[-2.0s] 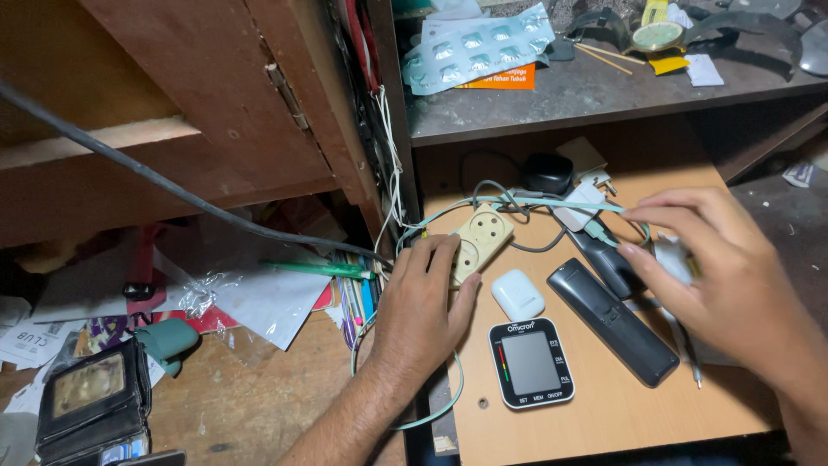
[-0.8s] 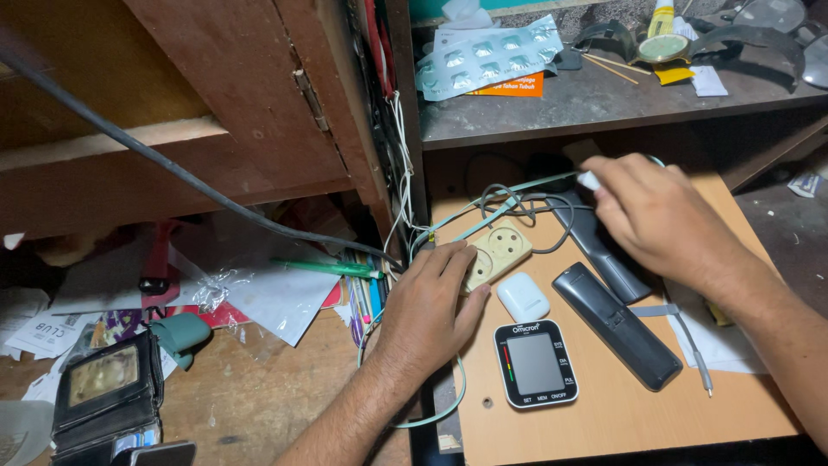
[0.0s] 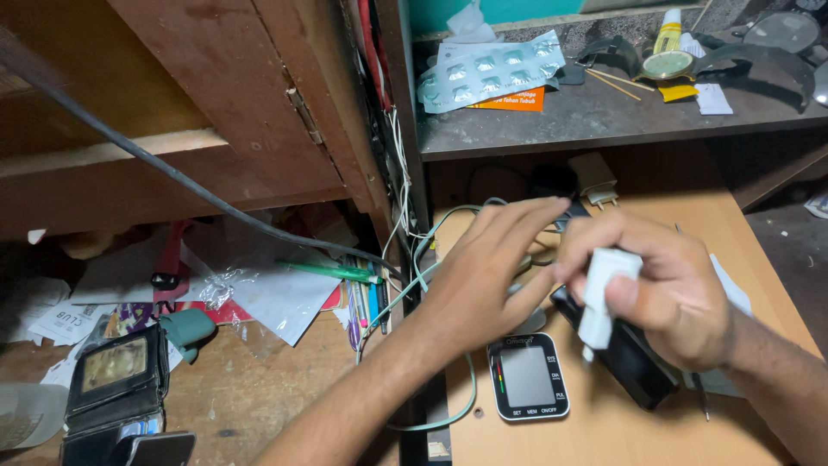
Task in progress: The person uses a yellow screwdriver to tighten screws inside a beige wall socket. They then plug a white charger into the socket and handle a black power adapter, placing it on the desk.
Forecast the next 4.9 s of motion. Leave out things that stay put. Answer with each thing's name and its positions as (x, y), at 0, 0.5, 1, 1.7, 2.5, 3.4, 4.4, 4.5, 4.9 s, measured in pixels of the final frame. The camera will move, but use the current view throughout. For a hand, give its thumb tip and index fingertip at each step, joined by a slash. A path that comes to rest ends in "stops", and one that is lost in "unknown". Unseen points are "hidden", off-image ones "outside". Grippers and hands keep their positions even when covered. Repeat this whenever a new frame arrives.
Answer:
white charger: (605, 287) (823, 367) (633, 257) (607, 300) (669, 264) hidden (660, 292) (609, 290) (528, 335)
mint green USB cable: (420, 278) (610, 241) (606, 229) (656, 201) (758, 223) (642, 329) (720, 247) (700, 248) (549, 246)
left hand: (549, 277)/(557, 208) (547, 251)/(557, 228) (599, 243)/(586, 222) (628, 251)/(635, 228) (521, 293)/(502, 303) (635, 298)/(595, 306) (456, 283)/(464, 244) (432, 280)/(442, 249) (450, 303)/(471, 240)
right hand: (609, 286)/(571, 268) (801, 366)/(821, 340) (595, 261)/(596, 222) (576, 278)/(559, 256) (617, 270)/(589, 232) (566, 332)/(547, 300) (634, 277)/(612, 283) (576, 285)/(557, 288) (488, 328)/(449, 309)

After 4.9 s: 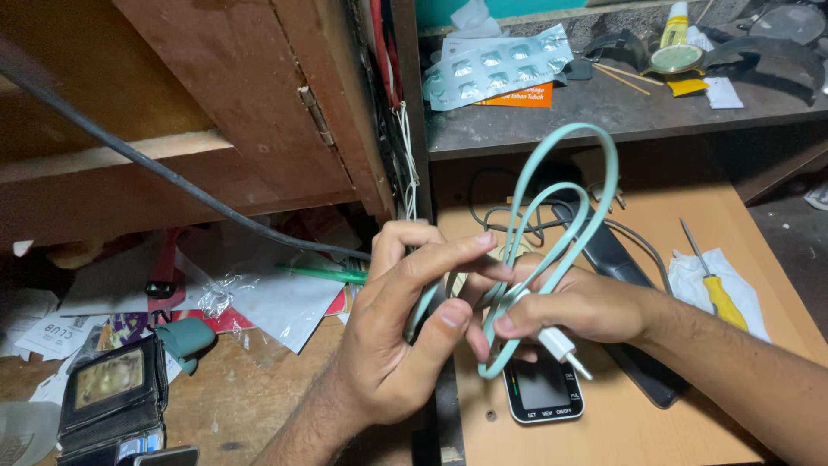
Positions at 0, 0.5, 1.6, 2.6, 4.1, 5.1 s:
white charger: (543, 331) (524, 393) (525, 273) (470, 282) (426, 252) (423, 250)
mint green USB cable: (569, 239) (482, 274) (405, 321) (385, 333) (358, 324) (352, 325)
beige power socket: (501, 269) (501, 269) (501, 269) (501, 269) (441, 227) (439, 236)
left hand: (466, 301)/(487, 234) (505, 341)/(489, 275) (481, 310)/(469, 245) (475, 295)/(459, 269) (431, 261)/(412, 239) (426, 258)/(408, 238)
right hand: (501, 325)/(458, 306) (468, 401)/(467, 394) (494, 291)/(503, 275) (486, 239)/(459, 206) (468, 271)/(448, 245) (443, 287)/(445, 224)

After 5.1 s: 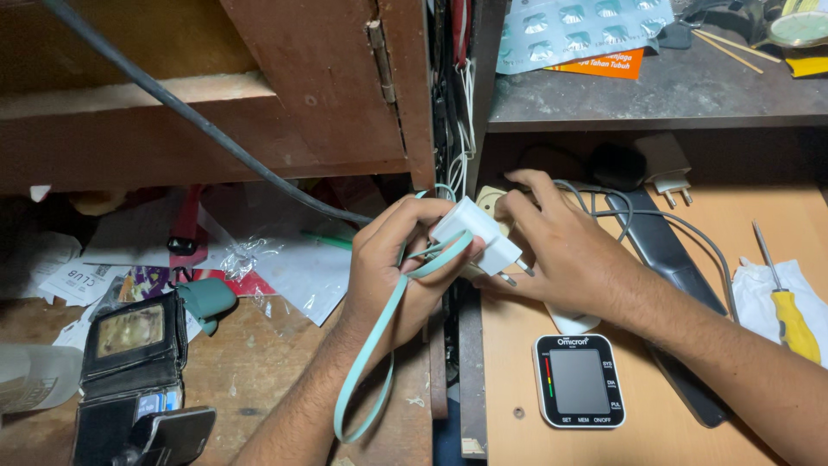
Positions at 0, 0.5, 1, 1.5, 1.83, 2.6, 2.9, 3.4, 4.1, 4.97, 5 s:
beige power socket: (488, 220) (466, 286) (466, 289) (462, 296) (462, 299) (460, 305) (461, 304) (463, 291) (460, 275) (468, 279) (468, 279)
right hand: (487, 277)/(496, 207) (478, 322)/(478, 229) (488, 313)/(468, 217) (475, 307)/(477, 226) (478, 313)/(475, 233) (483, 313)/(478, 241) (479, 322)/(477, 246) (484, 329)/(478, 238) (487, 298)/(476, 240) (511, 274)/(491, 237) (512, 273)/(491, 236)

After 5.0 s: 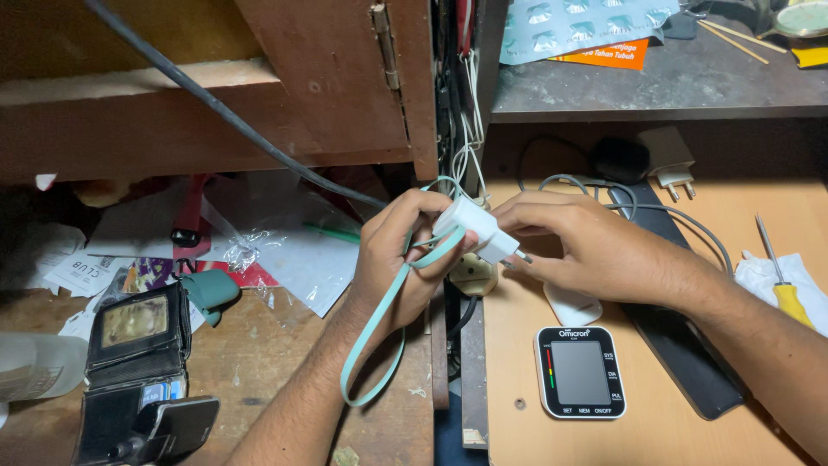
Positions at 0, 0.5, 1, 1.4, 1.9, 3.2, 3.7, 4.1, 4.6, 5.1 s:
white charger: (475, 228) (484, 235) (484, 213) (482, 210) (476, 207) (469, 231) (457, 241) (457, 237) (506, 227) (513, 253)
mint green USB cable: (389, 295) (422, 301) (416, 294) (404, 297) (403, 297) (413, 299) (417, 301) (418, 300) (434, 307) (431, 307)
beige power socket: (472, 269) (472, 269) (472, 269) (472, 269) (472, 269) (469, 263) (457, 259) stops
left hand: (476, 235)/(453, 212) (488, 249)/(468, 223) (468, 230)/(450, 222) (451, 234)/(433, 221) (449, 232)/(430, 220) (466, 240)/(450, 224) (466, 238)/(451, 221) (468, 237)/(446, 219) (491, 257)/(471, 230) (488, 253)/(473, 228)
right hand: (514, 264)/(493, 227) (504, 271)/(482, 209) (495, 239)/(488, 197) (493, 230)/(488, 192) (492, 233)/(486, 188) (491, 255)/(469, 216) (479, 262)/(461, 225) (480, 262)/(459, 221) (524, 253)/(494, 205) (531, 279)/(493, 233)

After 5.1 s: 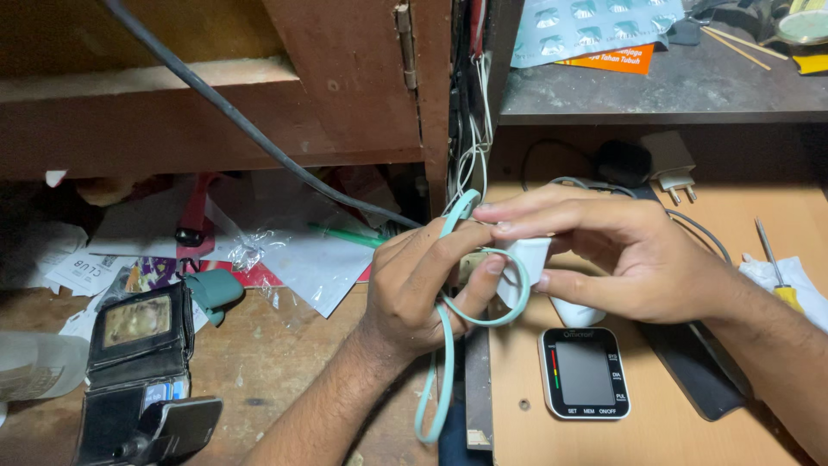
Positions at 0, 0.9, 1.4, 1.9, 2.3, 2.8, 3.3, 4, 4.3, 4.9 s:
white charger: (528, 258) (580, 150) (530, 192) (784, 70) (765, 27) (579, 169) (529, 202) (515, 206) (500, 211) (476, 206)
mint green USB cable: (445, 311) (421, 309) (466, 317) (519, 265) (452, 284) (467, 276) (464, 314) (500, 280) (504, 286) (510, 288)
beige power socket: (476, 259) (487, 241) (484, 225) (490, 224) (513, 248) (513, 248) (496, 245) (491, 247) (488, 247) (478, 250)
left hand: (502, 258)/(488, 232) (496, 273)/(468, 227) (513, 275)/(499, 251) (550, 323)/(548, 283) (513, 292)/(496, 290) (456, 230)/(442, 259) (501, 286)/(479, 267) (520, 346)/(504, 290) (509, 358)/(502, 294) (525, 355)/(508, 300)
right hand: (545, 285)/(508, 238) (587, 161)/(594, 99) (538, 214)/(524, 154) (822, 114)/(818, 60) (783, 52)/outside (590, 191)/(581, 122) (532, 218)/(520, 170) (528, 223)/(511, 181) (512, 231)/(490, 187) (496, 230)/(480, 198)

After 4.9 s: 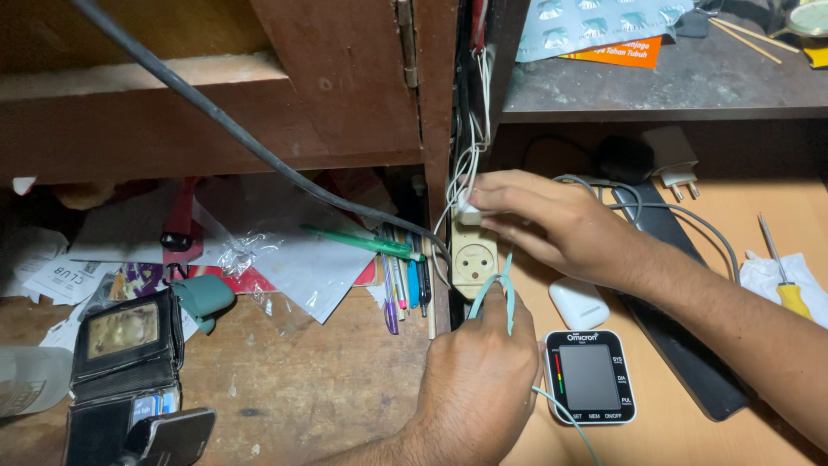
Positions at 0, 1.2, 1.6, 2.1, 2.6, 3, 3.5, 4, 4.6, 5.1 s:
mint green USB cable: (507, 291) (489, 280) (472, 270) (493, 282) (557, 377) (495, 352) (545, 282) (546, 275) (544, 285) (545, 285)
left hand: (524, 359)/(505, 303) (534, 342)/(498, 300) (536, 331)/(497, 291) (538, 457)/(542, 282) (504, 376)/(517, 338) (529, 379)/(534, 366) (554, 284)/(558, 303) (552, 287)/(557, 281) (551, 296)/(562, 286) (554, 295)/(565, 281)
right hand: (491, 233)/(474, 200) (485, 232)/(471, 202) (531, 247)/(512, 211) (572, 426)/(539, 371) (557, 351)/(519, 312) (534, 329)/(514, 295) (623, 303)/(607, 278) (655, 265)/(657, 245) (686, 207)/(701, 178) (647, 207)/(655, 160)

